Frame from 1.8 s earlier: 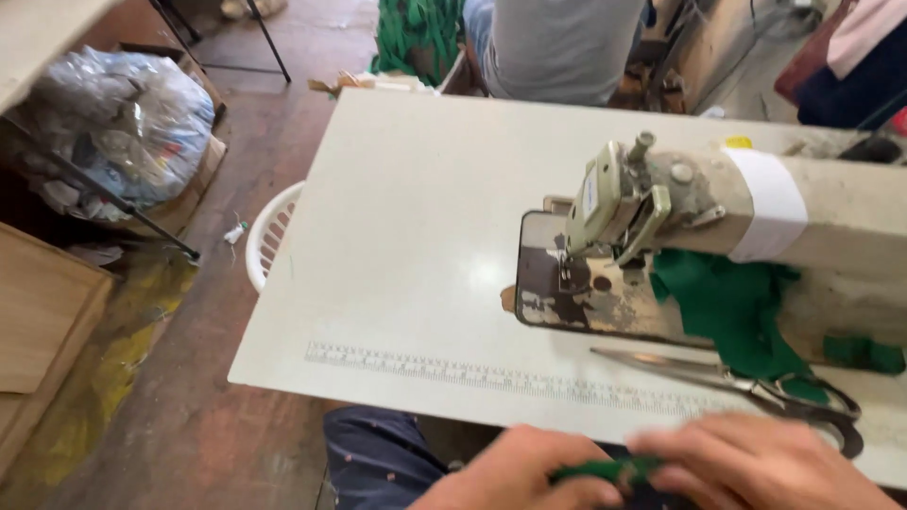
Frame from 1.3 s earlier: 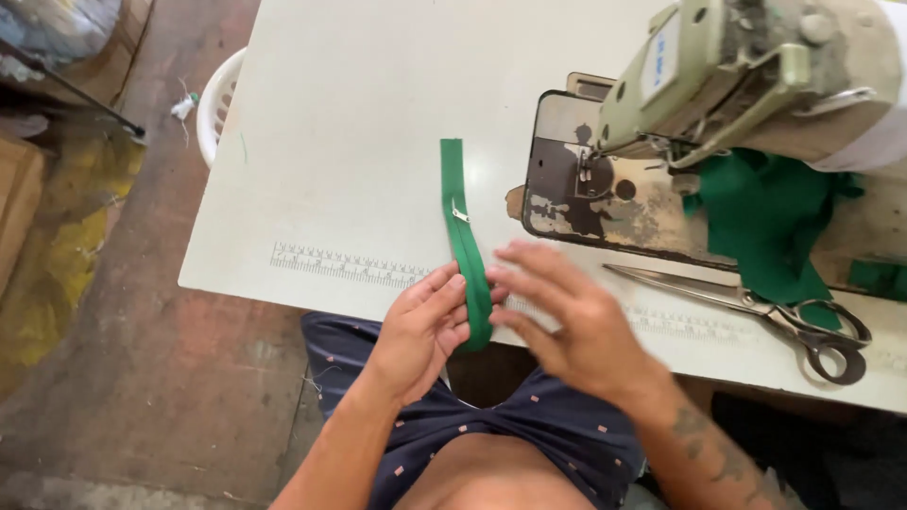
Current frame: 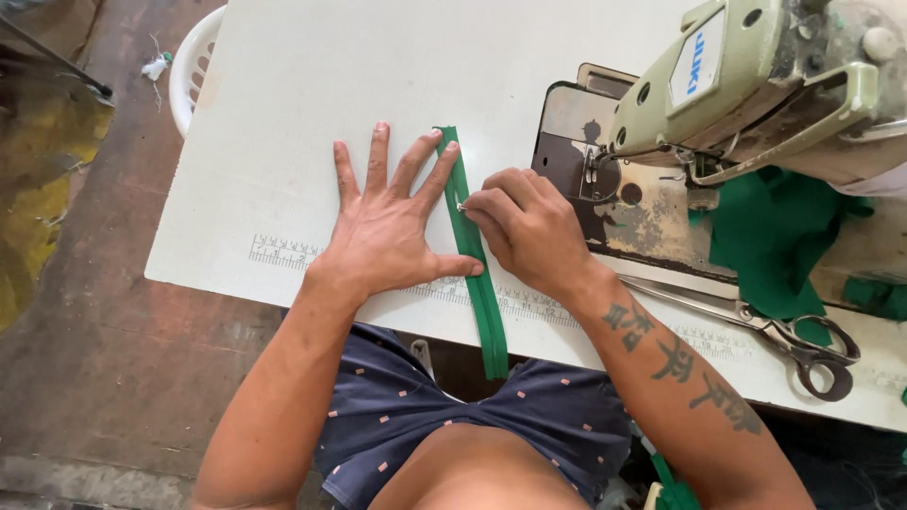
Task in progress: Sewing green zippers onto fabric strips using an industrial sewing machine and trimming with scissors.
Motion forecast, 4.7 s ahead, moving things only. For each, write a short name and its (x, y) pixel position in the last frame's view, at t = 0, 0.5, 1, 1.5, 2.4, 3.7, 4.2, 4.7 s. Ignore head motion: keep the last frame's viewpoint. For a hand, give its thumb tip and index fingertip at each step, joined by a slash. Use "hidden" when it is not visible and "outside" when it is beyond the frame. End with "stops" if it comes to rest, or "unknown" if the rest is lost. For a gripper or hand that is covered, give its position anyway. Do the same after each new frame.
narrow green zipper: (472, 255) (467, 252) (466, 250) (469, 248) hidden (510, 278) (510, 278) (483, 226)
left hand: (483, 270)/(457, 149) (447, 142)/(441, 113) (451, 154)/(456, 144) (450, 162)/(453, 146) (578, 162)/(598, 128) unknown
right hand: (470, 210)/(468, 199) (466, 215)/(467, 202) (475, 221)/(473, 200) (479, 204)/(475, 199) (686, 501)/(692, 484) unknown

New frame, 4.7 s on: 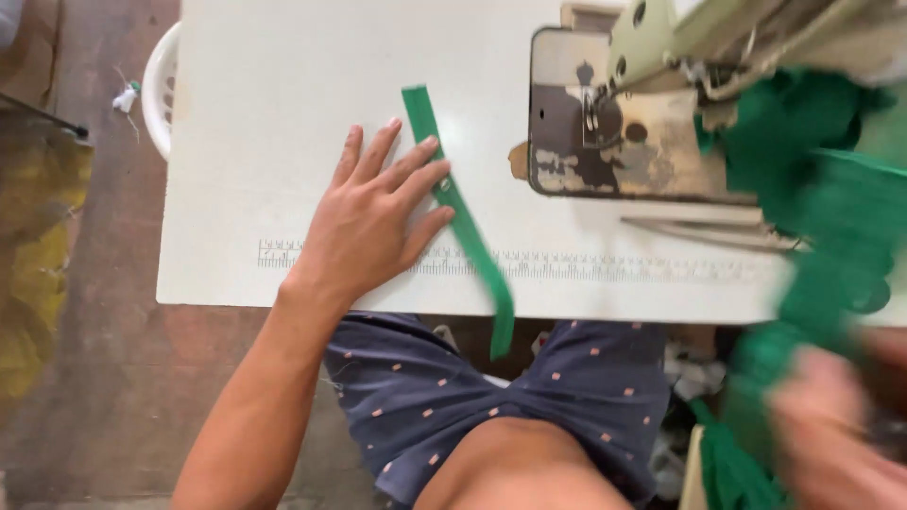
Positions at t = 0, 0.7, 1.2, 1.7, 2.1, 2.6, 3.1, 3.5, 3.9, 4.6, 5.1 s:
narrow green zipper: (462, 222) (434, 208) (432, 211) (323, 205) (359, 212) (405, 199) (408, 202) (418, 202) stops
wide green fabric panel with sewn-in zipper: (829, 262) (471, 176) (470, 174) (435, 212) (467, 166) (456, 187) (458, 187) (457, 171) (460, 189) stops
left hand: (449, 218)/(447, 172) (439, 216)/(422, 153) (432, 221)/(398, 130) (316, 221)/(297, 131) (361, 215)/(347, 137) (434, 209)/(404, 119) (404, 186)/(381, 117) (435, 218)/(404, 156) (432, 203)/(393, 142) (422, 199)/(394, 141) (423, 202)/(395, 143)
right hand: (710, 257)/(768, 172) (489, 265)/(492, 209) (494, 245)/(488, 198) (484, 200)/(464, 202) (469, 156)/(479, 58) (485, 198)/(473, 138) (496, 169)/(486, 122) (474, 201)/(460, 145) (480, 214)/(465, 154) (483, 203)/(479, 125) (486, 197)/(479, 125)

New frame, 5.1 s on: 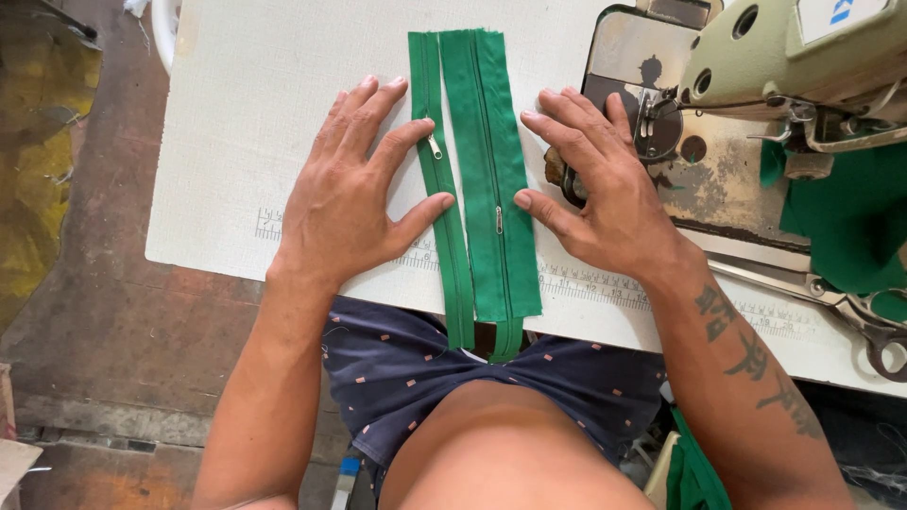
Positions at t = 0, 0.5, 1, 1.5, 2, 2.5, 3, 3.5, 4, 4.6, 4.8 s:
narrow green zipper: (442, 188) (442, 188) (442, 188) (409, 186) (403, 185) (416, 185) (415, 178) (414, 178) (405, 166) (406, 158) (404, 153)
left hand: (450, 195)/(429, 125) (450, 195)/(429, 125) (397, 94)/(389, 44) (404, 39)/(395, 41) (412, 38)/(407, 46) (386, 9)/(384, 22) outside/(376, 1) (404, 12)/outside (376, 1)/outside (421, 207)/(409, 178) (422, 209)/(408, 178)
right hand: (520, 198)/(528, 117) (519, 198)/(529, 117) (526, 139)/(543, 77) (419, 32)/(415, 11) (427, 29)/(445, 51) (455, 6)/(464, 24) (467, 3)/(467, 18) (453, 8)/(452, 9) outside/(465, 2) (401, 81)/(416, 93) (400, 58)/(413, 65)

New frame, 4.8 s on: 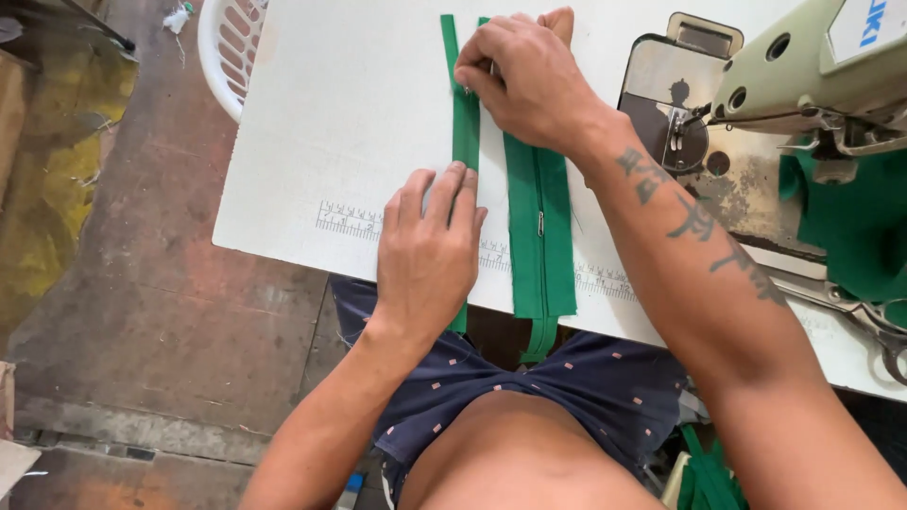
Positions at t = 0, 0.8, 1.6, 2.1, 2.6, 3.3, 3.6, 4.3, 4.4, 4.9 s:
narrow green zipper: (465, 153) (470, 187) (461, 185) (466, 188) (490, 197) (492, 193) stops
wide green fabric panel with sewn-in zipper: (537, 190) (537, 190) (537, 190) (537, 190) (540, 164) (551, 161) stops
left hand: (479, 204)/(469, 174) (444, 153)/(443, 116) (423, 51)/(461, 28) (436, 74)/(461, 37) (480, 98)/(478, 32) (461, 58)/(462, 56) (479, 98)/(483, 63) (487, 161)/(481, 120) (489, 164)/(482, 121) (495, 171)/(480, 122)
right hand: (462, 71)/(472, 77) (512, 3)/outside (468, 49)/(467, 57) (453, 151)/(461, 103) (488, 265)/(480, 208) (497, 269)/(490, 205) (616, 228)/(628, 178) (608, 244)/(620, 211) stops

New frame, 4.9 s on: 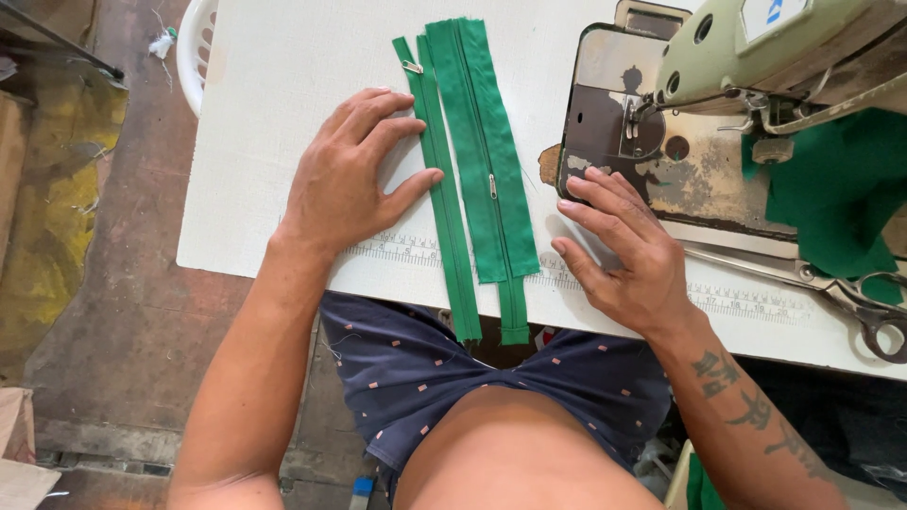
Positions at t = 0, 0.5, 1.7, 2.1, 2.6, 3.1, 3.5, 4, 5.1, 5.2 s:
narrow green zipper: (445, 193) (445, 193) (445, 209) (425, 203) (475, 209) (528, 169) (570, 190) stops
wide green fabric panel with sewn-in zipper: (486, 160) (486, 160) (436, 156) (390, 162) (422, 192) (428, 181) (474, 189) (425, 83) (402, 77) (402, 77)
plain green fabric strip: hidden hidden hidden hidden hidden hidden hidden (831, 140) (643, 325) (640, 332)
left hand: (439, 173)/(419, 126) (436, 172)/(419, 128) (483, 210)/(428, 121) (513, 227)/(449, 139) (463, 198)/(485, 133) (551, 132)/(562, 46) (562, 171)/(559, 65) (478, 76)/outside (650, 351)/(614, 365) (650, 346)/(633, 311)
right hand: (556, 239)/(562, 205) (554, 239)/(560, 206) (536, 284)/(540, 250) (566, 269)/(579, 239) (722, 326)/(737, 302) (508, 357)/(519, 295) (662, 311)/(710, 270) (821, 182)/(838, 173) (659, 317)/(654, 297) (652, 318)/(658, 306)

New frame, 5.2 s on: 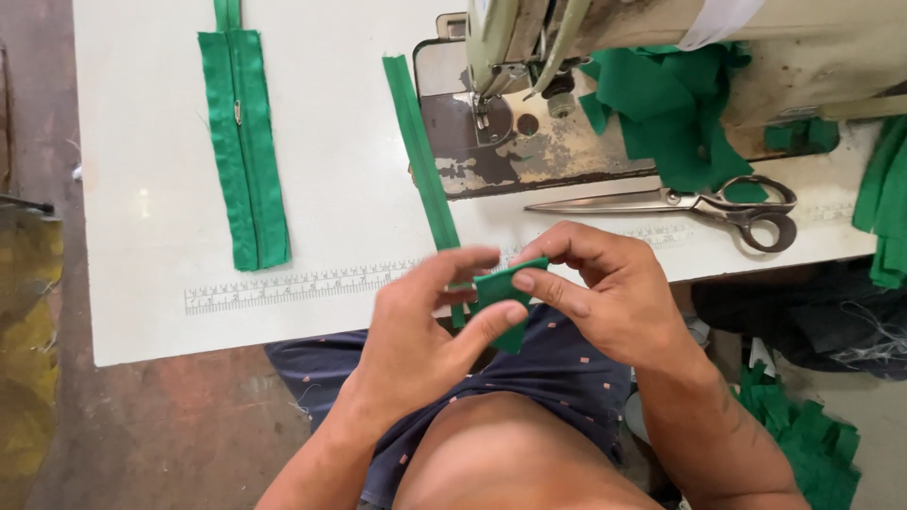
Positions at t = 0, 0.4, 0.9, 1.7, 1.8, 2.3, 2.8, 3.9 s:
plain green fabric strip: (509, 293) (509, 282) (501, 294) (502, 290) (494, 296) (461, 272) (433, 288) (434, 239)
left hand: (513, 302)/(494, 276) (495, 278)/(492, 265) (484, 273)/(492, 260) (506, 246)/(508, 243) (497, 234)/(499, 232) (429, 142)/(427, 170) (405, 181)/(405, 192) (416, 129)/(410, 141)
right hand: (519, 278)/(522, 266) (511, 277)/(522, 262) (524, 276)/(523, 237) (517, 250)/(520, 237) (505, 260)/(516, 217) (470, 275)/(475, 198) (464, 282)/(421, 273) (448, 302)/(435, 283)

